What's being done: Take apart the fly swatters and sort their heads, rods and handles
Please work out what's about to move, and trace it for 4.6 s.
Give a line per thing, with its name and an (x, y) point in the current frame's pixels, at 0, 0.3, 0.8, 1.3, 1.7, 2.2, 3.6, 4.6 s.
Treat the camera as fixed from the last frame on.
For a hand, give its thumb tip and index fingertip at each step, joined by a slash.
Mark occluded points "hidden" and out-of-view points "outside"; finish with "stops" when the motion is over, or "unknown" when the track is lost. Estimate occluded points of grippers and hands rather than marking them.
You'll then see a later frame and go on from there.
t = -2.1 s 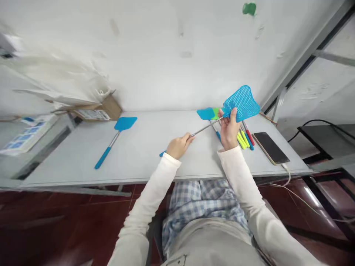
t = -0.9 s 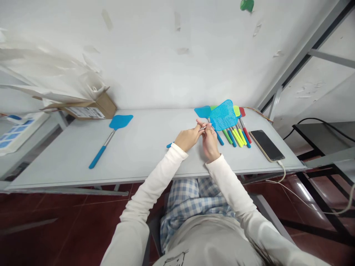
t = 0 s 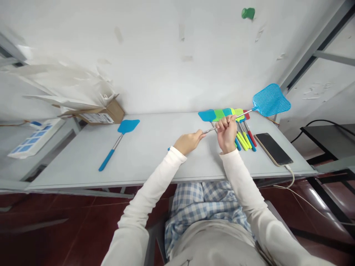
blue telescopic fly swatter: (230, 121) (232, 127) (221, 127) (219, 125) (211, 128) (216, 129) (195, 137) (196, 130)
left hand: (204, 136)/(198, 138) (185, 144)/(179, 146) (164, 146)/(162, 149) (176, 142)/(175, 144) (175, 139)/(173, 142) (186, 139)/(183, 141) (198, 140)/(189, 140) (192, 130)/(193, 130)
right hand: (243, 109)/(229, 122) (273, 107)/(263, 118) (293, 103)/(286, 101) (267, 101)/(256, 97) (258, 111)/(245, 105) (251, 114)/(237, 104) (212, 134)/(213, 125) (206, 136)/(206, 139)

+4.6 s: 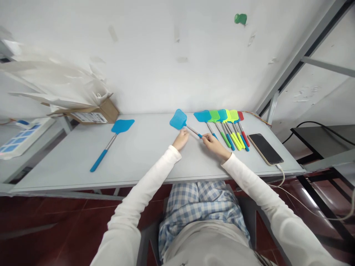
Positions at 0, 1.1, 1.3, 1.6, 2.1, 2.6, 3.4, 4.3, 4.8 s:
blue telescopic fly swatter: (191, 130) (203, 128) stops
blue telescopic fly swatter: (111, 143) (195, 133) (204, 133) (214, 132) (221, 130) (222, 130) (197, 134) (214, 129) (210, 129)
left hand: (187, 131)/(188, 130) (185, 138)/(185, 136) (201, 136)/(199, 133) (210, 137)/(204, 137) (197, 140)/(189, 141) (174, 146)/(169, 149) (192, 137)/(191, 139) (190, 141)/(186, 144) (162, 147)/(159, 151)
right hand: (201, 136)/(201, 139) (205, 127)/(198, 127) (215, 124)/(205, 126) (222, 125)/(214, 127) (237, 120)/(225, 124) (255, 116)/(249, 122) (209, 117)/(205, 116) (237, 113)/(231, 118) (262, 108)/(256, 110)

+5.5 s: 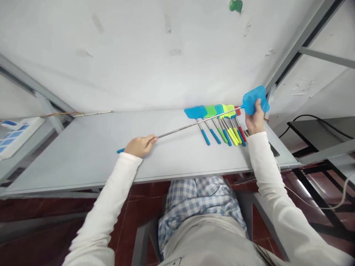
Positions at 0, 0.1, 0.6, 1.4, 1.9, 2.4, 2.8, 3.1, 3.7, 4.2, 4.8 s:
bunch of blue, green and yellow fly swatters: (223, 123) (223, 123) (223, 123) (223, 123) (223, 123) (223, 123) (223, 123) (223, 123) (223, 123) (223, 124) (216, 126)
red mesh fly swatter head: (238, 112) (238, 112) (238, 112) (238, 112) (238, 112) (238, 112) (238, 112) (238, 112) (238, 112) (238, 112) (223, 115)
left hand: (157, 139)/(156, 141) (169, 135)/(169, 137) (188, 125)/(187, 132) (195, 126)/(195, 125) (187, 122)/(190, 121) (178, 125)/(183, 126) (200, 127)/(196, 129) (201, 129)/(198, 131) (196, 129)/(193, 129) stops
right hand: (255, 96)/(251, 94) (237, 101)/(234, 98) (212, 109)/(205, 107) (223, 123)/(223, 120) (204, 118)/(203, 118) (199, 125)/(202, 122) (209, 120)/(204, 120) (208, 121)/(204, 122) (208, 120)/(206, 120) (232, 119)/(235, 118) (219, 122)/(219, 124)

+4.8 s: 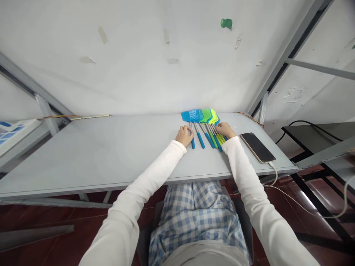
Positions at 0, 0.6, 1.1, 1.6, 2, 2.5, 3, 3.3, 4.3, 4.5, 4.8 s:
blue telescopic fly swatter: (196, 129) (193, 131) (151, 133) (104, 137) (106, 135) (101, 136) stops
blue telescopic fly swatter: (191, 129) (188, 130) (148, 133) (93, 138) (88, 141) (88, 141) (96, 136) (98, 134) (96, 137) stops
bunch of blue, green and yellow fly swatters: (211, 129) (204, 132) (162, 134) (126, 136) (126, 134) (117, 134) (113, 137) stops
red-handled fly swatter rod: hidden (216, 143) (173, 141) (145, 145) (145, 146) (131, 144) (128, 142) (128, 142) (145, 140) (147, 141) (159, 134)
red mesh fly swatter head: (219, 120) (211, 121) (173, 119) (156, 121) (156, 121) (139, 119) (137, 119) (137, 119) (163, 123) (166, 125) (194, 125)
left hand: (192, 133)/(190, 131) (199, 135)/(202, 129) (162, 141)/(167, 136) (139, 141)/(144, 136) (149, 138)/(152, 132) (135, 136)/(135, 131) (104, 138)/(101, 135) (109, 135)/(109, 133) (144, 144)/(148, 137) (148, 142)/(151, 137) (165, 136)/(169, 131)
right hand: (215, 127)/(215, 129) (212, 132)/(209, 132) (173, 138)/(171, 141) (175, 135)/(171, 136) (199, 132)/(194, 132) (199, 132)/(193, 134) (198, 133)/(192, 135) (198, 133)/(192, 135) (198, 133)/(192, 136) (197, 133)/(192, 135) (198, 123)/(196, 122)

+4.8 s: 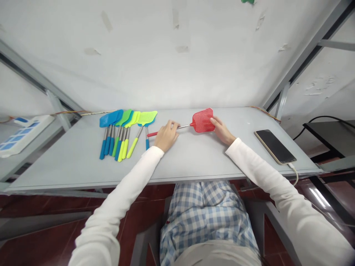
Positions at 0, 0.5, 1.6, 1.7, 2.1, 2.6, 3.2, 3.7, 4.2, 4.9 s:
red-handled fly swatter rod: (168, 131) (180, 132) (177, 131) (176, 133) (175, 131) (176, 130) (175, 130) (172, 129) (176, 131) (177, 131)
red mesh fly swatter head: (204, 121) (213, 123) (211, 125) (209, 124) (211, 122) (212, 119) (213, 126) (210, 122) (214, 125) (215, 125)
left hand: (174, 132)/(178, 127) (198, 130)/(197, 128) (195, 129)/(196, 127) (194, 129)/(196, 127) (195, 127)/(196, 125) (195, 126)/(195, 125) (196, 129)/(195, 129) (192, 126)/(193, 127) (195, 129)/(195, 130) (196, 128)/(196, 130)
right hand: (209, 119)/(206, 117) (213, 124)/(213, 122) (222, 119)/(224, 124) (228, 113)/(229, 121) (221, 113)/(213, 121) (217, 124)/(218, 120) (217, 122)/(215, 119) (226, 111)/(222, 114) (217, 125)/(221, 128) (219, 123)/(226, 128)

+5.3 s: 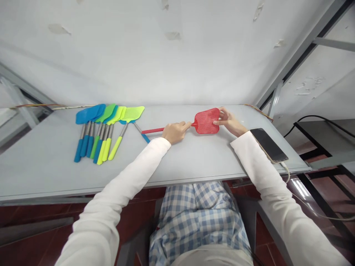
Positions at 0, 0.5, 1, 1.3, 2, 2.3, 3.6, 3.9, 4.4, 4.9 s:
red-handled fly swatter rod: (166, 129) (168, 129) (167, 129) (168, 130) (168, 130) (167, 129) (182, 151) (189, 153) (181, 153) (190, 126)
red mesh fly swatter head: (207, 122) (210, 123) (209, 121) (208, 122) (210, 121) (209, 120) (218, 108) (209, 102) (221, 115) (225, 116)
left hand: (187, 128)/(188, 128) (188, 128)/(189, 128) (188, 126)/(189, 126) (190, 128)/(190, 129) (188, 128)/(190, 127) (188, 126)/(189, 126) (207, 126)/(204, 134) (214, 115)/(203, 127) (184, 107)/(177, 127) (177, 91)/(183, 101)
right hand: (213, 123)/(214, 118) (216, 114)/(211, 115) (221, 109)/(214, 113) (213, 122)/(214, 123) (214, 122)/(214, 118) (218, 111)/(212, 113) (222, 83)/(213, 100) (215, 72)/(208, 91) (216, 103)/(217, 108) (196, 127)/(193, 138)

